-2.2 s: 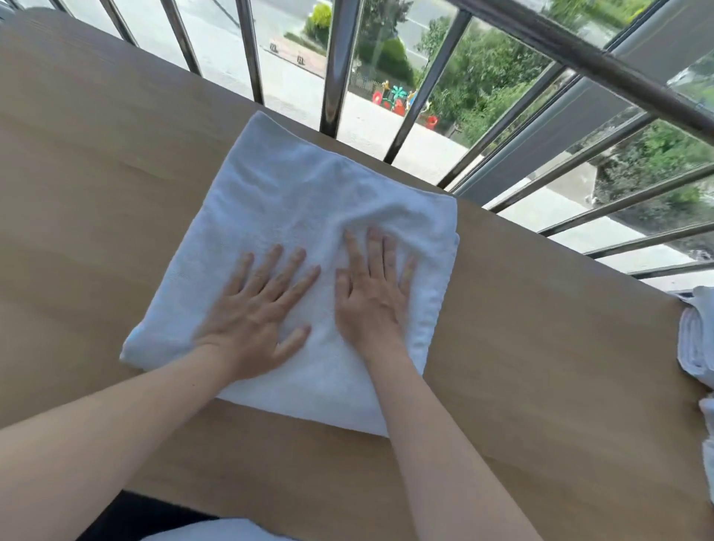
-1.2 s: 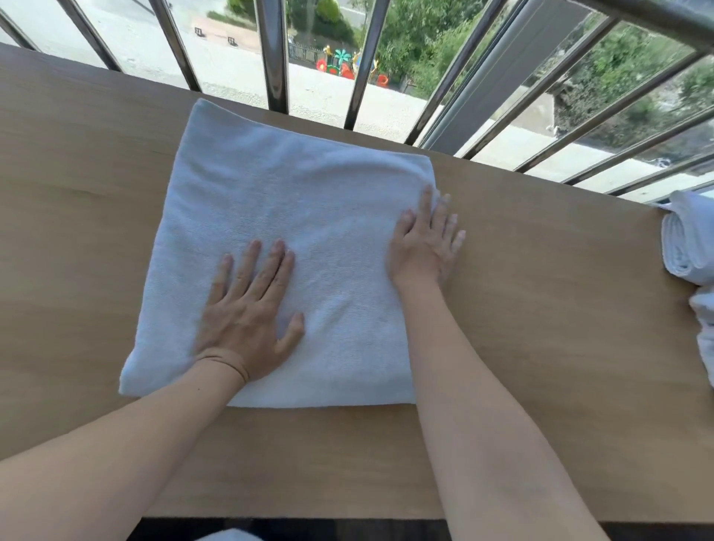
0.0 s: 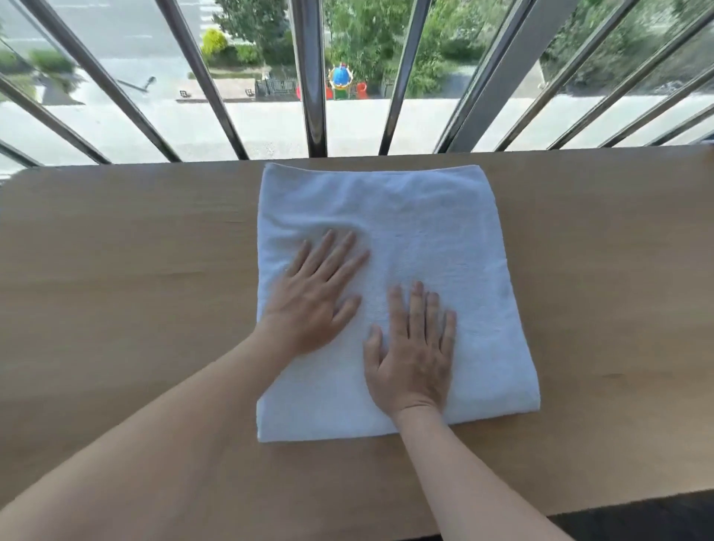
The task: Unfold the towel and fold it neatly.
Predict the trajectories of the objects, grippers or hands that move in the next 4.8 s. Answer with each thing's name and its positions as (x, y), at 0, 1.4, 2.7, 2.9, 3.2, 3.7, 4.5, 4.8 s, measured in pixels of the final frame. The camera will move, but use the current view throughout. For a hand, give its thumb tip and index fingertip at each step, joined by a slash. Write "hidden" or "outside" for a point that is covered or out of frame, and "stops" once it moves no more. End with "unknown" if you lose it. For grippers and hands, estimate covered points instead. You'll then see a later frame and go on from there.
white towel: (388, 296) (388, 296) (388, 296) (388, 296) (388, 302) (388, 335) (409, 316) (413, 261)
left hand: (355, 295)/(360, 250) (334, 238)/(300, 200) (394, 421)/(374, 356) (401, 430)/(376, 357) (346, 421)/(366, 371) (295, 442)/(322, 399) (308, 273)/(294, 277) (321, 197)/(295, 234)
right hand: (378, 330)/(401, 288) (390, 323)/(403, 283) (460, 364)/(479, 318) (403, 421)/(409, 357) (439, 405)/(416, 359) (440, 429)/(406, 393) (488, 311)/(492, 298) (450, 222)/(443, 212)

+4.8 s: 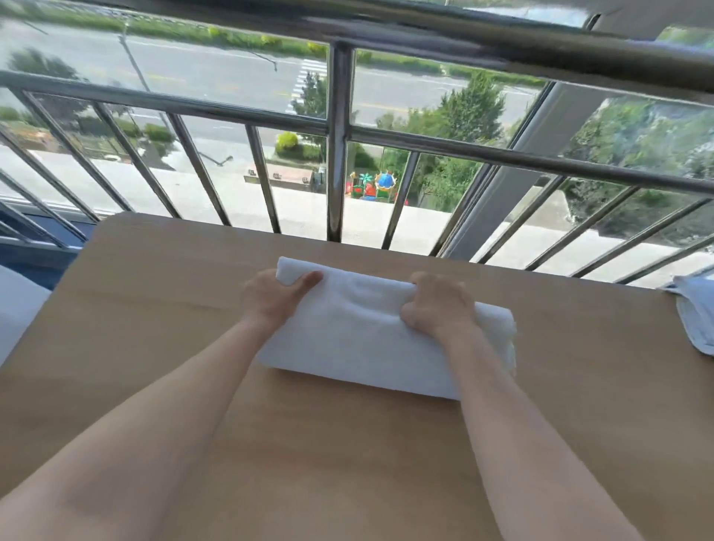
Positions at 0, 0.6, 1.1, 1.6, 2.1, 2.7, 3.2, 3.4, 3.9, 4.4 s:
white towel: (382, 331) (376, 328) (379, 324) (382, 322) (379, 327) (374, 328) (246, 304) (196, 281) (182, 247) (176, 247)
left hand: (319, 269)/(296, 292) (312, 269)/(278, 261) (373, 305)/(367, 277) (370, 302)/(361, 271) (329, 299)/(304, 273) (304, 279)/(275, 264) (174, 255)/(163, 250) (123, 234)/(114, 233) (113, 200)/(102, 217) (167, 230)/(176, 205)
right hand: (415, 306)/(411, 298) (397, 292)/(397, 291) (395, 285)/(396, 275) (414, 302)/(421, 275) (452, 305)/(468, 287) (464, 309)/(470, 290) (334, 291)/(347, 269) (285, 267)/(297, 246) (267, 229)/(278, 212) (183, 232)/(206, 211)

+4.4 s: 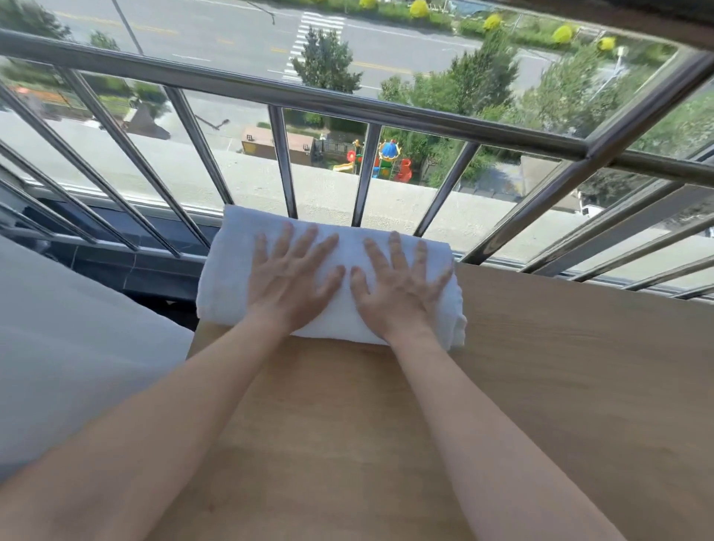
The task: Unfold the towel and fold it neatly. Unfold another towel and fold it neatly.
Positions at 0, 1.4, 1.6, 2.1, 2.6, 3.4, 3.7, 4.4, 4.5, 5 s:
left hand: (339, 268)/(335, 231) outside/(560, 470) outside outside outside outside outside outside outside outside
right hand: (356, 269)/(368, 238) outside/(696, 487) outside outside outside outside outside outside outside outside

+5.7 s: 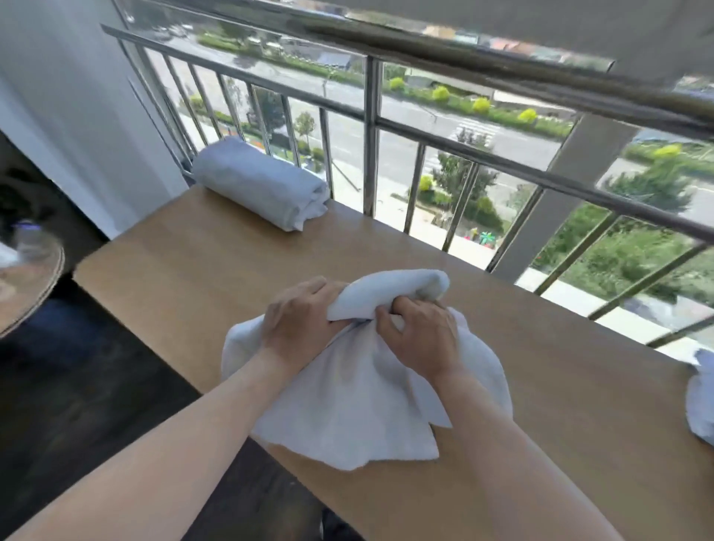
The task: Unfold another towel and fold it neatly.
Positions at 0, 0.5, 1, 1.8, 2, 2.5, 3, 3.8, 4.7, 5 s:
white towel: (366, 363) (344, 327) (333, 324) (360, 350) (367, 355) (391, 361) (413, 360) (378, 346) (336, 334) (336, 345)
left hand: (358, 316)/(344, 293) (326, 270)/(297, 284) (308, 256)/(315, 274) (322, 284)/(339, 294) (337, 283)/(351, 292) (325, 270)/(317, 265) (347, 262)/(358, 287) (299, 282)/(308, 302) (239, 315)/(249, 303) (255, 292)/(258, 292)
right hand: (385, 307)/(401, 328) (346, 286)/(364, 300) (303, 282)/(320, 284) (343, 318)/(363, 311) (344, 334)/(358, 312) (408, 356)/(434, 348) (356, 312)/(377, 297) (322, 313)/(346, 303) (264, 316)/(290, 298) (247, 335)/(265, 309)

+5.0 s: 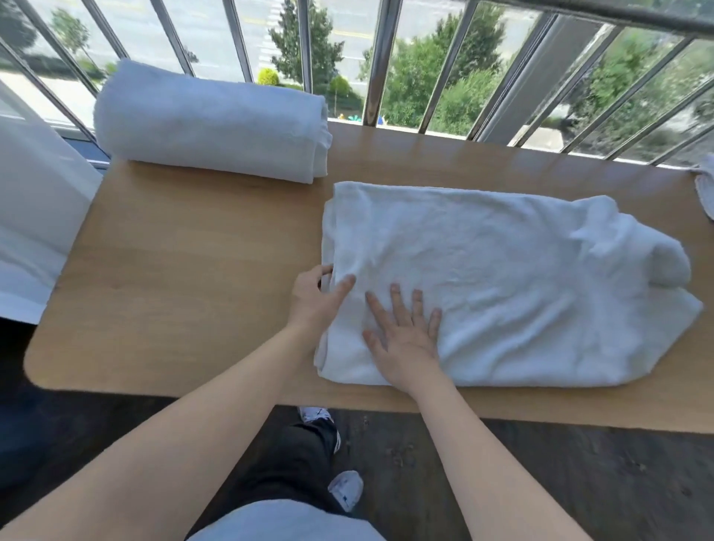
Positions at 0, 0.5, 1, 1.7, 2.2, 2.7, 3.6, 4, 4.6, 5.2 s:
white towel: (494, 288) (474, 268) (468, 262) (481, 257) (482, 268) (482, 268) (516, 267) (567, 256) (575, 268) (555, 256)
left hand: (354, 275)/(343, 273) (334, 219)/(326, 228) (338, 204)/(327, 213) (350, 216)/(340, 220) (472, 291)/(451, 254) (608, 297)/(600, 266) (682, 269)/(659, 239) (699, 253)/(680, 229) (669, 254)/(652, 227) (648, 271)/(629, 244)
right hand: (366, 326)/(372, 289) (371, 277)/(382, 243) (381, 279)/(392, 247) (382, 269)/(393, 237) (487, 283)/(495, 253) (637, 290)/(620, 276) (662, 280)/(663, 287) outside outside (689, 281)/(698, 261)

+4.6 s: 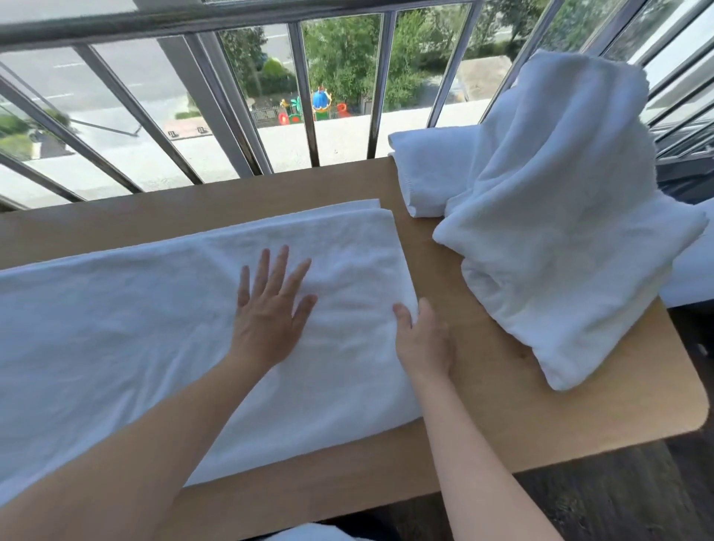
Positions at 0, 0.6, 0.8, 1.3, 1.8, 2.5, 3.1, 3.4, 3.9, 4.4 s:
white towel: (184, 351) (176, 336) stops
left hand: (308, 295)/(302, 259) (289, 323)/(288, 284) (236, 322)/(216, 286) (241, 319)/(232, 284) (242, 306)/(235, 269) (247, 309)/(236, 270) (245, 308)/(235, 269) (245, 308)/(236, 268) (253, 327)/(240, 287) (162, 385)/(154, 344)
right hand: (399, 301)/(410, 318) (351, 316)/(363, 286) (281, 343)/(284, 313) (289, 259)/(295, 226) (319, 238)/(336, 208) (314, 307)/(338, 272) (347, 240)/(374, 211) (272, 346)/(291, 305) (303, 364)/(319, 322) (240, 359)/(265, 318)

